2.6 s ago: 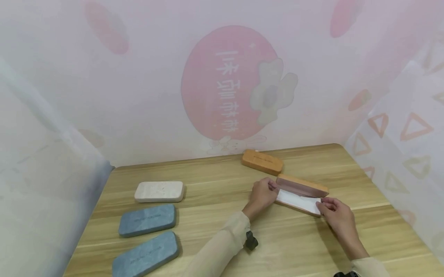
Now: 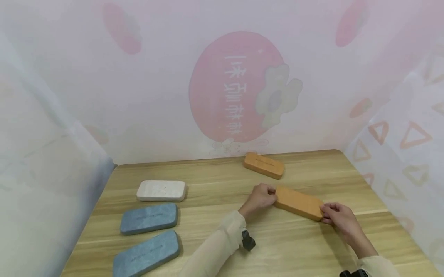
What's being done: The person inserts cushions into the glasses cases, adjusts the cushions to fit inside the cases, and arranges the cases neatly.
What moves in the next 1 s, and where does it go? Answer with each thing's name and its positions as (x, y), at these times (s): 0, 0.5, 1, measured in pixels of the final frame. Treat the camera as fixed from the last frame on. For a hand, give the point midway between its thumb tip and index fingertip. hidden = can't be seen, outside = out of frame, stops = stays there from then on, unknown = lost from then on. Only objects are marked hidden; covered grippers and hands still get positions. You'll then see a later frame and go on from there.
orange glasses case with pink lining: hidden (300, 203) (312, 201)

